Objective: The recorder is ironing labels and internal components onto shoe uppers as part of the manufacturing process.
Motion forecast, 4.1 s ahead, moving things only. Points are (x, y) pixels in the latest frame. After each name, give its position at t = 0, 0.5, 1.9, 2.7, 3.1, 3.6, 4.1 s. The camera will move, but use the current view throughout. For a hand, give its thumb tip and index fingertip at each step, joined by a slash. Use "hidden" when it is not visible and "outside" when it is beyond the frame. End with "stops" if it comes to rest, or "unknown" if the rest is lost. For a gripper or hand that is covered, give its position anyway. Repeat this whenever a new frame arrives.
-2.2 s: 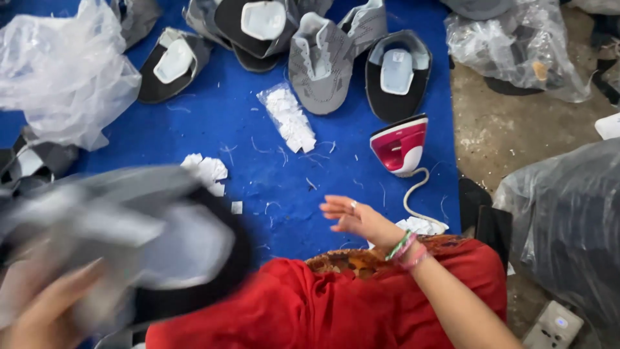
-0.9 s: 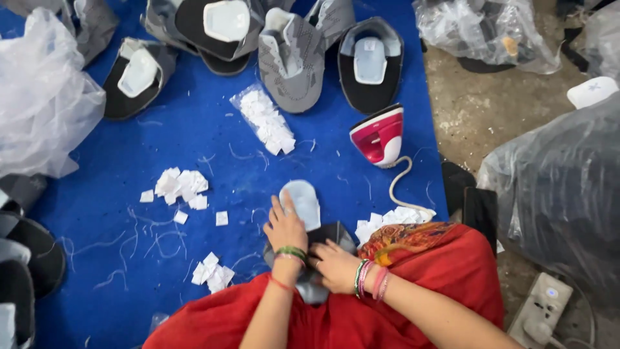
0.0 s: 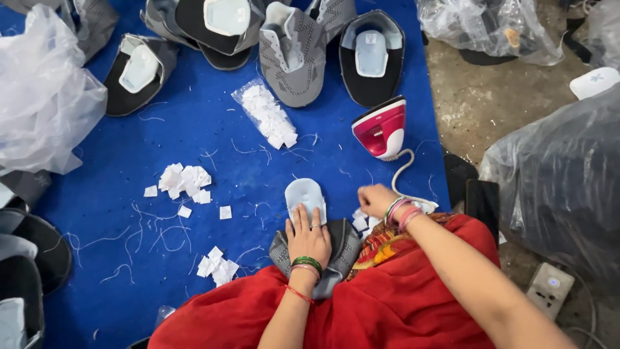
small white label: hidden (345, 195) (301, 192) stops
left hand: (325, 227)/(315, 208) (324, 229)/(315, 208) (322, 222)/(308, 204) (315, 212)/(302, 195) stops
right hand: (364, 207)/(363, 204) (349, 194)/(347, 191) (305, 191)/(308, 187) (311, 192)/(306, 188) (310, 191)/(306, 186) (389, 188)/(400, 191) (379, 156)/(390, 143)

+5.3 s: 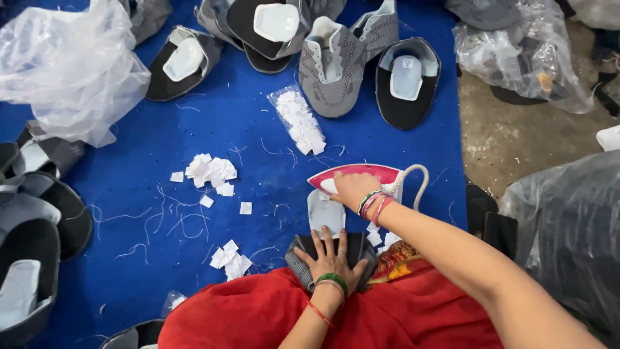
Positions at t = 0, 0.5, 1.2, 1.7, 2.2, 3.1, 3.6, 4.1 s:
pink and white iron: (356, 182) (352, 191) (356, 198) (359, 195) (367, 198) (416, 158) (424, 160) (424, 160)
left hand: (367, 261)/(342, 229) (366, 262)/(341, 229) (366, 263)/(342, 229) (367, 265)/(341, 230) (368, 268)/(340, 230) (362, 248)/(327, 201) (362, 253)/(333, 214) (357, 260)/(342, 225)
right hand: (330, 196)/(343, 180) (328, 204)/(340, 187) (329, 205)/(341, 189) (337, 205)/(349, 190) (343, 205)/(355, 188) (417, 178)/(419, 175) (399, 209)/(403, 205) (330, 192)/(329, 188)

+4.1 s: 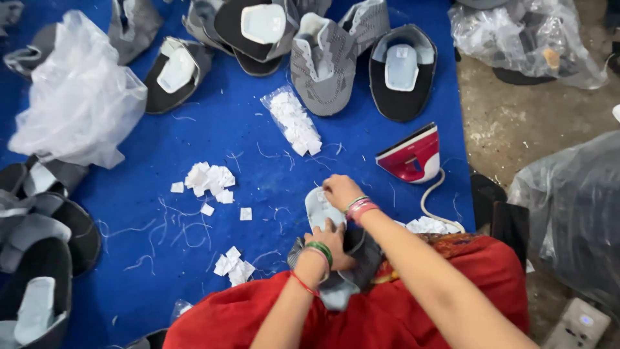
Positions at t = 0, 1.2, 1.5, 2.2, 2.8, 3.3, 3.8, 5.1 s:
grey shoe upper: hidden hidden hidden (340, 163) (343, 222) (328, 228) (326, 254) (336, 252)
small white label: (246, 213) (246, 213) (246, 213) (246, 213) (246, 213) (248, 212) (250, 210) (315, 201)
right hand: (326, 190)/(325, 185) (374, 230)/(370, 217) (354, 233)/(350, 218) (379, 159)/(351, 159) (376, 162)/(376, 144) (332, 253)/(312, 235) (320, 263)/(308, 250) (334, 254)/(321, 200)

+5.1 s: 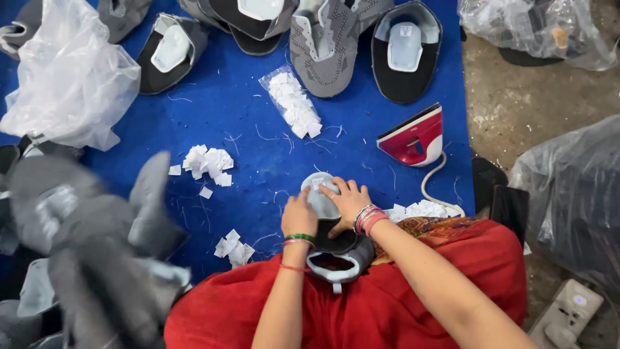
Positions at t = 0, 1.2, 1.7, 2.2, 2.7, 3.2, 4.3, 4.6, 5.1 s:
small white label: (315, 186) (280, 201) (248, 225) stops
small white label: (205, 193) (205, 193) (204, 192) (248, 163) (317, 180) (321, 179) (315, 180) (310, 185) (311, 184)
left hand: (305, 200)/(307, 188) (277, 200)/(272, 195) (215, 193)/(208, 193) (243, 168)/(239, 163) (312, 182)/(312, 179) (309, 188)/(307, 182) (315, 208)/(315, 182) stops

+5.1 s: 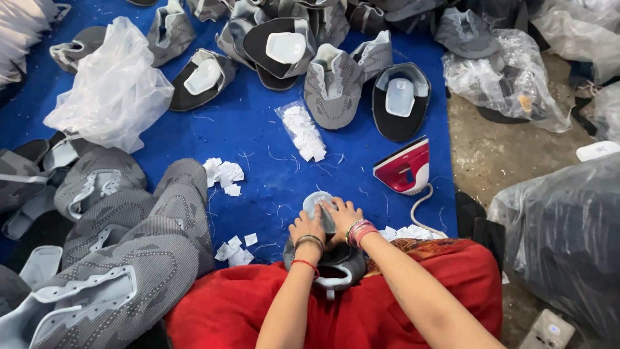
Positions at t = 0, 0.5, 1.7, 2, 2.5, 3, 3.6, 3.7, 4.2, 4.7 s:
pink and white iron: (404, 167) (404, 167) (404, 167) (404, 167) (404, 167) (404, 167) (381, 154) (359, 165) (351, 184) (350, 185)
grey shoe upper: (327, 252) (327, 248) (330, 238) (330, 238) (330, 237) (332, 236) (334, 236) (333, 233) (330, 242) (327, 239)
small white label: (318, 201) (321, 196) (321, 184) (321, 184) (321, 183) (321, 183) (321, 184) (320, 181) hidden hidden
left hand: (317, 225)/(317, 205) (313, 220)/(316, 200) (312, 213)/(316, 190) (312, 212)/(316, 190) (312, 213)/(317, 189) (312, 212)/(318, 189) (311, 212)/(318, 189) (312, 210)/(319, 188) (333, 216)/(326, 201) (357, 239)/(336, 213)
right hand: (329, 250)/(323, 202) (327, 246)/(326, 201) (327, 233)/(323, 187) (327, 233)/(322, 187) (327, 233)/(322, 188) (402, 215)/(420, 211) (379, 166)/(390, 154) (357, 172)/(370, 158) (330, 196)/(338, 182) (326, 200)/(332, 184)

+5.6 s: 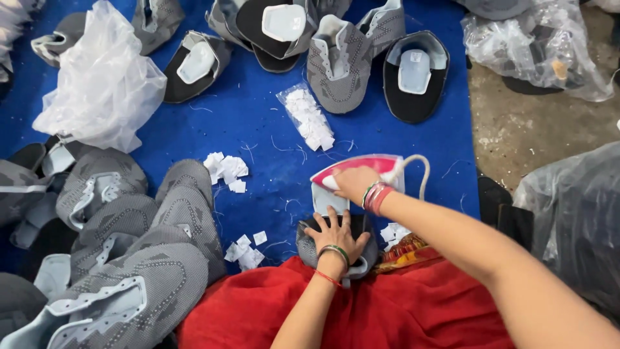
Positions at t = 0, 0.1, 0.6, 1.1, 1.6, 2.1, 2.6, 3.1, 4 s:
pink and white iron: (356, 174) (357, 175) (360, 177) (363, 179) (420, 142) (431, 146) (427, 154) stops
grey shoe upper: (335, 238) (337, 238) (337, 238) (337, 235) (329, 177) hidden hidden hidden hidden
grey shoe upper: hidden hidden hidden hidden hidden hidden hidden (338, 171) (347, 199)
grey shoe upper: (186, 207) (186, 207) (186, 207) (186, 207) (186, 207) (186, 207) (168, 200) (146, 190) (146, 190)
left hand: (368, 236)/(345, 210) (368, 235)/(345, 209) (370, 243)/(345, 209) (369, 243)/(344, 208) (313, 129)/(300, 120) (225, 167)/(179, 137) unknown
right hand: (335, 188)/(341, 169) (333, 184)/(340, 166) (338, 188)/(347, 172) (342, 189)/(350, 169) (411, 156)/(424, 145) (429, 170)/(426, 157) (439, 188)/(443, 182) (380, 171)/(350, 169) (377, 178)/(368, 174)

